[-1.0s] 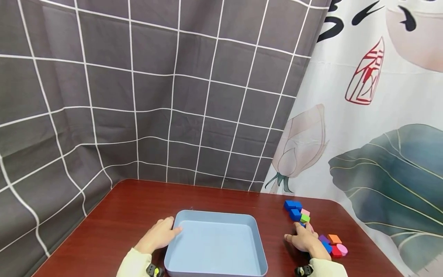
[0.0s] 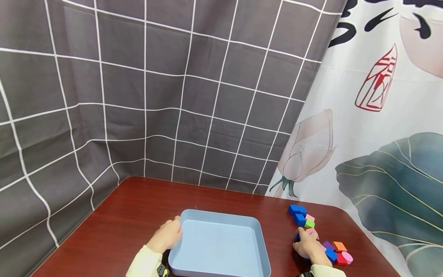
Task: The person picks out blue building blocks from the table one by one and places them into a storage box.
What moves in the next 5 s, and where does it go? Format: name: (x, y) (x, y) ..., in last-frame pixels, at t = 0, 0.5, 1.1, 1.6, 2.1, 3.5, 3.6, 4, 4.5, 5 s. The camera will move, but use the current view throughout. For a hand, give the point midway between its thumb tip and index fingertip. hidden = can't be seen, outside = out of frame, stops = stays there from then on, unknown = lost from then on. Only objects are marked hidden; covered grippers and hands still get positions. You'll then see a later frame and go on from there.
blue cube block: (298, 238) (296, 239) (296, 238) (294, 237) (294, 236) (285, 222) (284, 222) (278, 221) (272, 220) (265, 222)
right hand: (299, 242) (298, 243) (298, 243) (297, 241) (297, 238) (286, 222) (285, 222) (279, 219) (273, 218) (265, 221)

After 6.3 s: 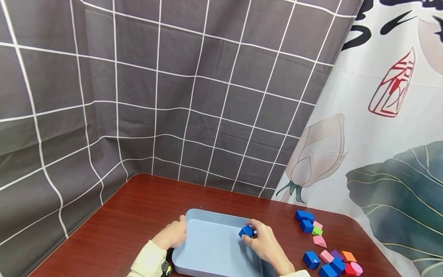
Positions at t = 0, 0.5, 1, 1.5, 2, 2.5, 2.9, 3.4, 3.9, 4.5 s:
blue cube block: (246, 233) (234, 242) (225, 250) stops
right hand: (246, 231) (233, 242) (224, 250) (222, 255) (224, 250) (238, 239) (252, 231) (277, 235) (290, 249) (296, 258)

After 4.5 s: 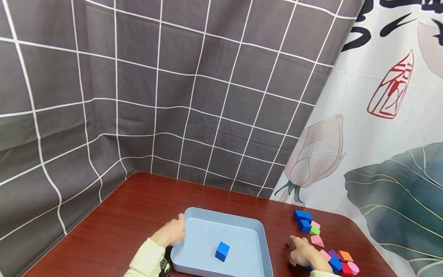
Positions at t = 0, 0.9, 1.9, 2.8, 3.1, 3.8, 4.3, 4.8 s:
blue cube block: (308, 266) hidden hidden (279, 239) (276, 238) (272, 236) stops
right hand: (293, 257) (294, 260) (290, 257) (279, 247) (276, 245) (271, 242) stops

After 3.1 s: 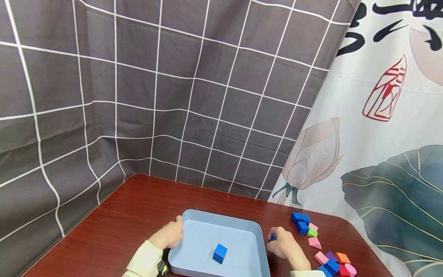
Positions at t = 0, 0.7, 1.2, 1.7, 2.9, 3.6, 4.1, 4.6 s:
blue cube block: (273, 239) (269, 237) (268, 236) (268, 235) (255, 238) (247, 246) (241, 251) (241, 252)
right hand: (273, 246) (269, 244) (268, 243) (268, 243) (255, 244) (248, 253) (241, 259) (240, 259)

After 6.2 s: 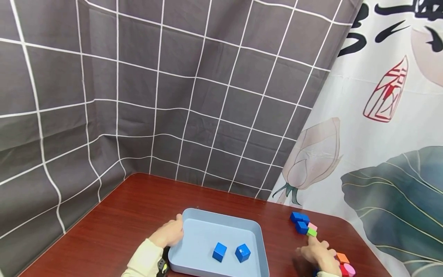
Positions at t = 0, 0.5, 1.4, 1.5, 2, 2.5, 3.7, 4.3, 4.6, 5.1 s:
right hand: (306, 248) (317, 260) (314, 260) (314, 260) (300, 257) (289, 255) (272, 253) (273, 250) (272, 246) (263, 243)

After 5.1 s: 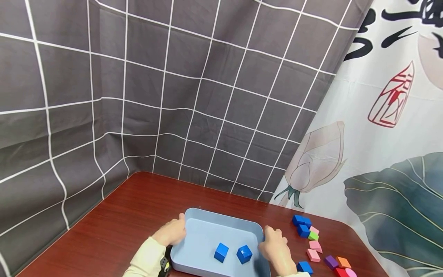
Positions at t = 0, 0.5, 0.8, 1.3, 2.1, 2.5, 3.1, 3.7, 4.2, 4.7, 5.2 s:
blue cube block: hidden (251, 239) (246, 243) (239, 246) (227, 251) (227, 254) (229, 260) (229, 262) (231, 266) stops
right hand: (264, 245) (251, 248) (246, 250) (237, 253) (223, 259) (225, 262) (227, 268) (226, 267) (241, 255) (276, 253) (290, 258)

